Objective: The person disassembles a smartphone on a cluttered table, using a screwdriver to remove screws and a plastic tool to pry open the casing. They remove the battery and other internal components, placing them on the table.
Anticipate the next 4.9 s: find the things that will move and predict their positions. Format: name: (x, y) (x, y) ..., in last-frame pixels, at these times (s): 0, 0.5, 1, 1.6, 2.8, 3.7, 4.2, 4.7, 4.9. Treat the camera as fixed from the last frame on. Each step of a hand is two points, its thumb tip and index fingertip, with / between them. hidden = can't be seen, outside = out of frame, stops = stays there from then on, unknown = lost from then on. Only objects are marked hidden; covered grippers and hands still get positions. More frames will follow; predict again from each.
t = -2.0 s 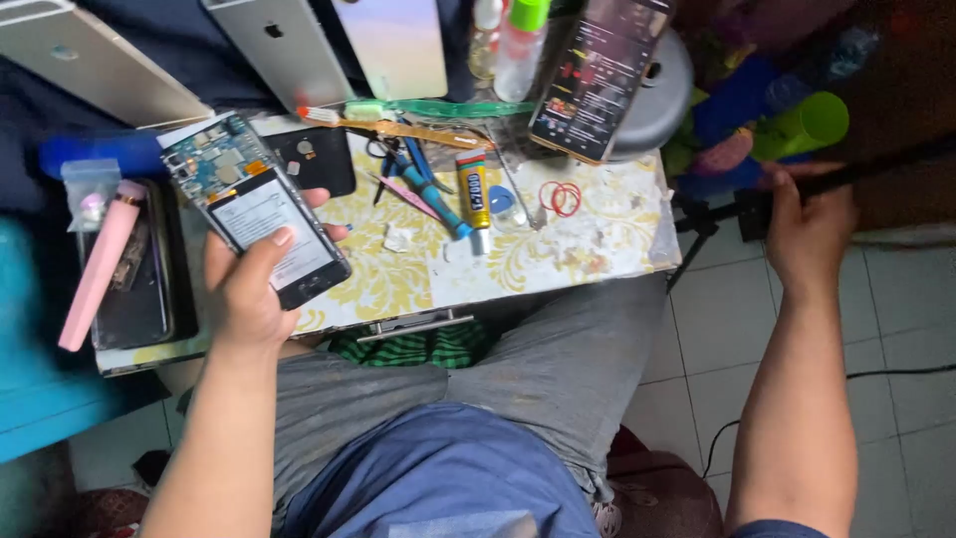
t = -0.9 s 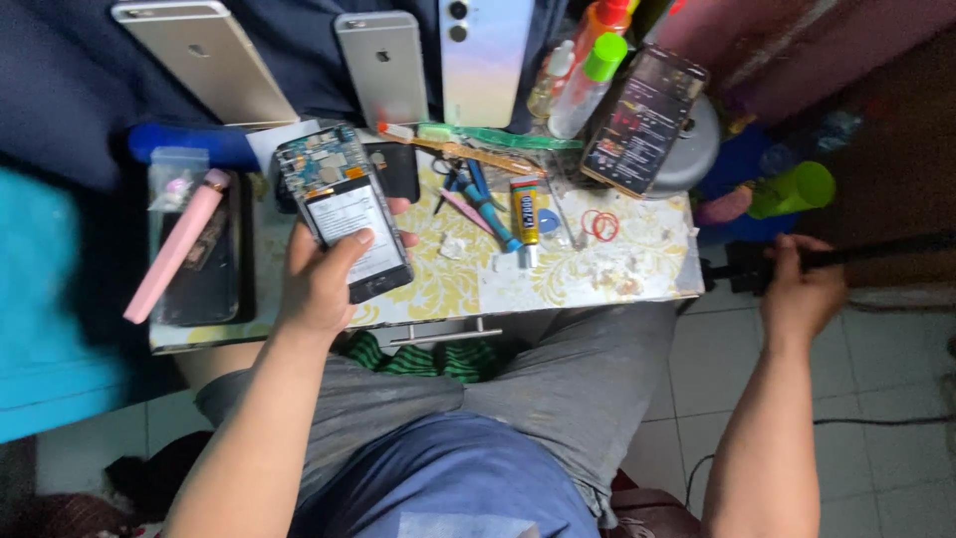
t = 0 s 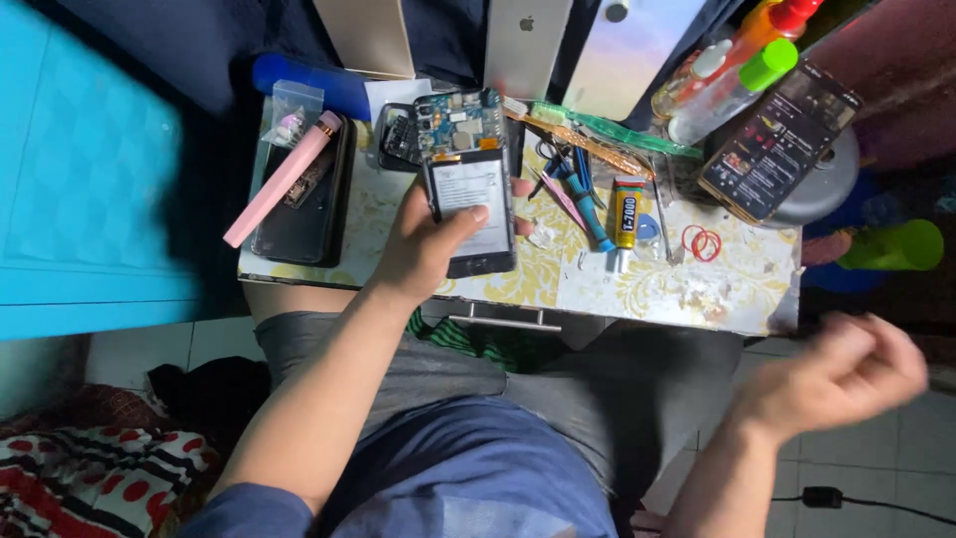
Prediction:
opened smartphone with exposed battery and circuit board: (466, 182) (419, 138) (421, 168) (425, 160) (386, 191) (419, 189) (420, 184) (375, 163) (374, 170)
thin blue plastic pry tool: (583, 167) (583, 167) (490, 160) (536, 144) (435, 140) (449, 144) (456, 146) (506, 200) (512, 200)
small black plastic phone speaker cover: (481, 265) (460, 215) (430, 243) (421, 232) (406, 259) (432, 261) (431, 256) (443, 214) (446, 221)
left hand: (485, 211)/(504, 165) (455, 167)/(442, 118) (372, 157)/(445, 142) (384, 160)/(450, 145) (367, 211)/(415, 176) (395, 204)/(452, 184) (399, 203)/(454, 197) (403, 176)/(367, 128) (402, 187)/(367, 139)
right hand: (862, 331)/(871, 329) (545, 191)/(532, 178) (499, 156)/(493, 146) (509, 130)/(495, 127) (430, 127)/(415, 107) (453, 131)/(441, 111) (452, 140)/(444, 114) (522, 185)/(521, 186) (529, 187)/(527, 188)

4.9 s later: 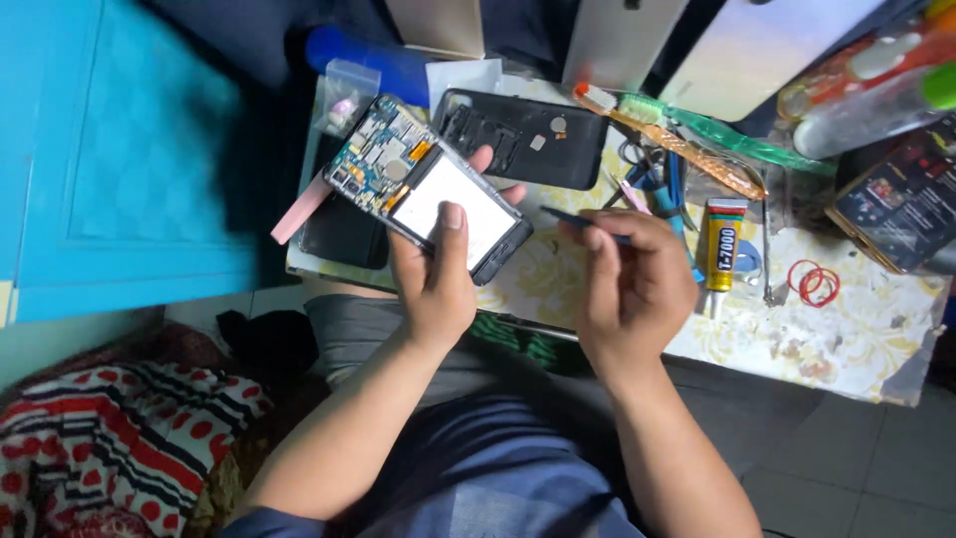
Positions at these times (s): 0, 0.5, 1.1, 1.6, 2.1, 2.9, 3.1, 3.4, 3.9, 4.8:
opened smartphone with exposed battery and circuit board: (426, 190) (452, 186) (484, 191) (483, 189) (473, 147) (492, 149) (498, 151) (508, 153) (473, 141) (454, 177)
thin blue plastic pry tool: (580, 223) (572, 250) (589, 254) (598, 248) (586, 250) (541, 249) (538, 246) (537, 239) (618, 228) (760, 209)
small black plastic phone speaker cover: (502, 253) (517, 263) (527, 274) (527, 275) (512, 246) (506, 241) (507, 243) (510, 245) (504, 236) (497, 268)
left hand: (456, 214)/(422, 151) (477, 213)/(453, 146) (509, 216)/(519, 165) (504, 214)/(509, 157) (480, 164)/(521, 123) (450, 155)/(515, 127) (451, 159)/(524, 131) (466, 171)/(538, 139) (432, 157)/(507, 122) (400, 193)/(486, 143)
right hand: (605, 228)/(602, 226) (597, 263)/(588, 260) (611, 266)/(605, 254) (621, 252)/(620, 231) (605, 268)/(607, 265) (565, 254)/(551, 264) (563, 250)/(551, 259) (560, 247)/(550, 244) (645, 255)/(649, 270) (707, 237)/(726, 247)

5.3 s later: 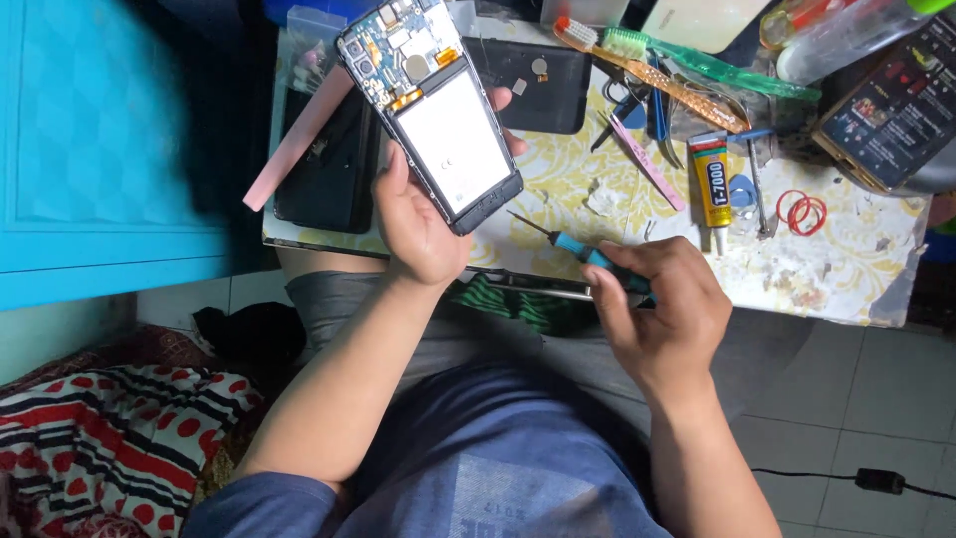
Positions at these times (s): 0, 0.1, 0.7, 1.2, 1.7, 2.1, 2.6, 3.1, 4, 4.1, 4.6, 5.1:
teal-handled screwdriver: (590, 257) (592, 255) (583, 248) (565, 235) (585, 236) (564, 231) (557, 222) (541, 237) (528, 240) (547, 226) (541, 225) (526, 232)
small black plastic phone speaker cover: (488, 205) (489, 204) (484, 200) (482, 204) (480, 202) (480, 201) (470, 194) stops
left hand: (396, 148)/(454, 77) (398, 147)/(452, 75) (387, 144)/(440, 69) (410, 151)/(467, 88) (399, 141)/(463, 86) (403, 139)/(459, 88) (376, 132)/(433, 75) (377, 135)/(436, 76) (376, 130)/(436, 68) (373, 134)/(434, 69) (385, 131)/(441, 75) (388, 133)/(443, 77)
right hand: (592, 267)/(610, 253) (589, 266)/(617, 259) (577, 260)/(609, 245) (578, 248)/(571, 237) (573, 230)/(646, 196) (555, 228)/(654, 207) (585, 248)/(641, 220) (552, 267)/(598, 254) (537, 263)/(599, 261) (578, 248)/(630, 237) (579, 255)/(635, 225) (538, 243)/(598, 235)

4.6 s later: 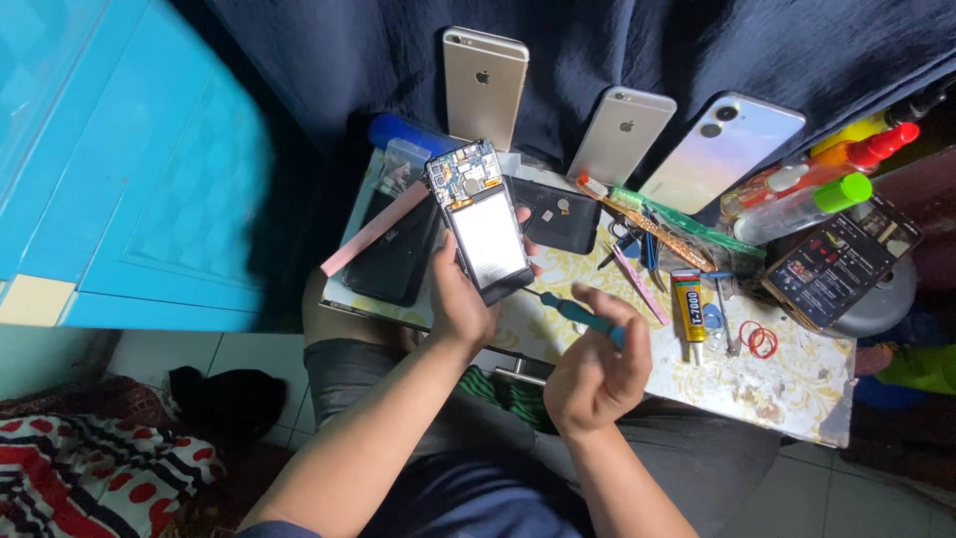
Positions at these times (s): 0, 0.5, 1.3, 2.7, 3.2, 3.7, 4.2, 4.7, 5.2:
teal-handled screwdriver: (577, 312) (566, 315) (590, 313) (568, 306) (580, 302) (633, 316) (652, 305) (673, 294) (673, 294)
small black plastic phone speaker cover: (508, 285) (509, 287) (510, 289) (506, 285) (507, 285) (509, 286) (516, 286) (542, 292) (561, 299)
left hand: (450, 231)/(495, 198) (450, 232)/(495, 200) (448, 235)/(496, 201) (447, 227)/(511, 200) (447, 229)/(503, 201) (446, 234)/(488, 199) (447, 240)/(483, 198) (472, 258)/(508, 203) (472, 262)/(518, 217)
right hand: (596, 343)/(643, 321) (565, 330)/(617, 325) (598, 324)/(661, 311) (581, 312)/(621, 307) (595, 313)/(643, 298) (621, 322)/(713, 316) (596, 310)/(607, 273) (514, 324)/(567, 269) (532, 325)/(585, 277)

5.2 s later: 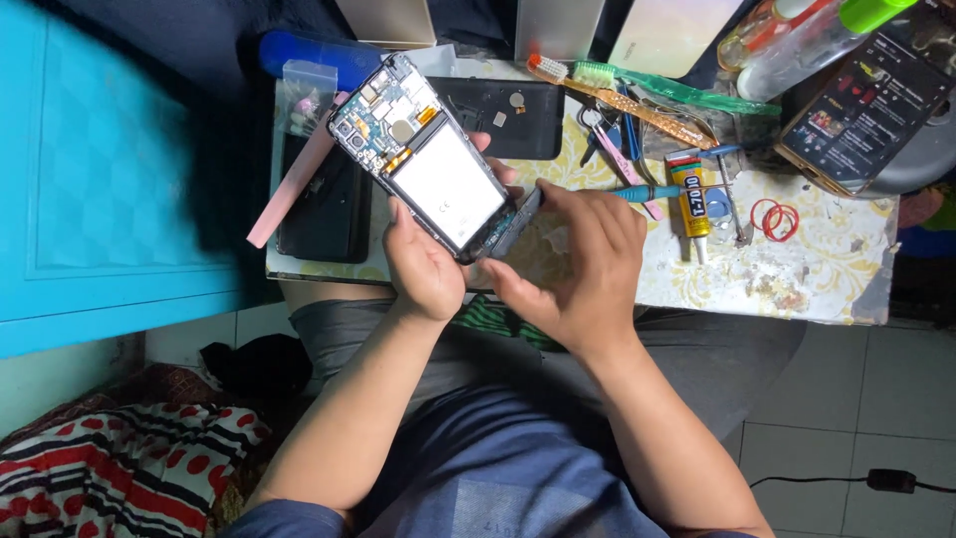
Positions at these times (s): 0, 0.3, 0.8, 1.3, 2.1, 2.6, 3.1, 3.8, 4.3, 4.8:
opened smartphone with exposed battery and circuit board: (421, 158) (405, 150) (457, 210) (509, 222) stops
small black plastic phone speaker cover: (515, 224) (510, 214) (537, 203) (563, 169) (519, 108) (534, 100) (529, 100) (523, 97) (514, 96) (511, 94)
left hand: (397, 200)/(451, 129) (381, 193)/(418, 120) (450, 220)/(450, 189) (496, 252)/(500, 182) (507, 122)/(506, 109) (520, 103)/(535, 103) (522, 106)/(520, 105) (506, 104)/(509, 97) (501, 92)/(510, 91) (500, 93)/(515, 93)
right hand: (485, 262)/(542, 190) (485, 254)/(539, 185) (508, 243)/(560, 160) (534, 217)/(589, 129) (562, 100)/(540, 97) (572, 86)/(557, 94) (579, 95)/(545, 91) (575, 94)/(536, 81) (537, 98)/(534, 93) (517, 100)/(520, 98)

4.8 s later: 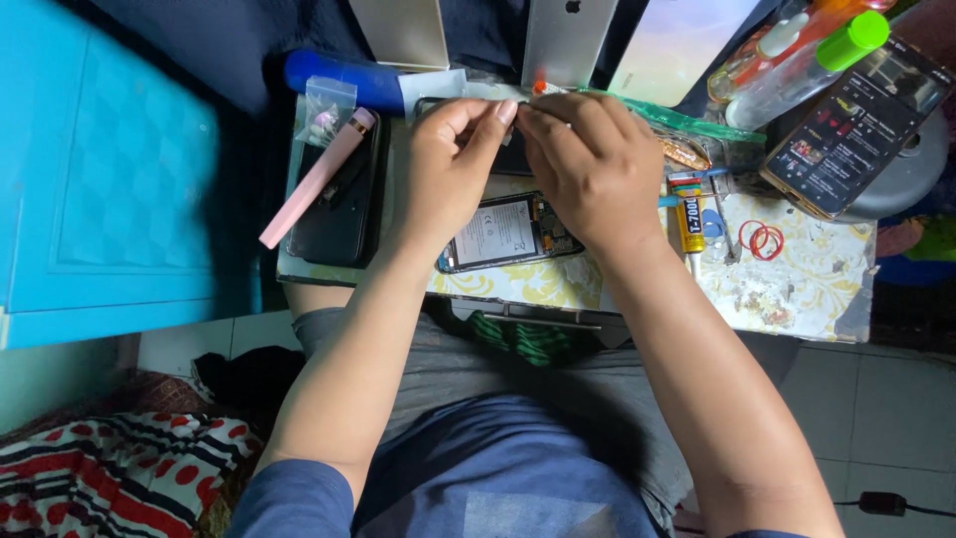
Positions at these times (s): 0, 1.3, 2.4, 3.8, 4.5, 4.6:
small black plastic phone speaker cover: (518, 111) (528, 130) (520, 114) (519, 108) (534, 119) (534, 118)
left hand: (508, 109)/(522, 110) (518, 132)/(523, 127) (507, 119)/(517, 109) (508, 112)/(519, 103) (526, 136)/(526, 120) (524, 132)/(527, 116)
right hand: (523, 116)/(526, 114) (526, 124)/(552, 128) (538, 122)/(536, 112) (529, 114)/(538, 110) (552, 122)/(560, 123) (546, 120)/(559, 124)

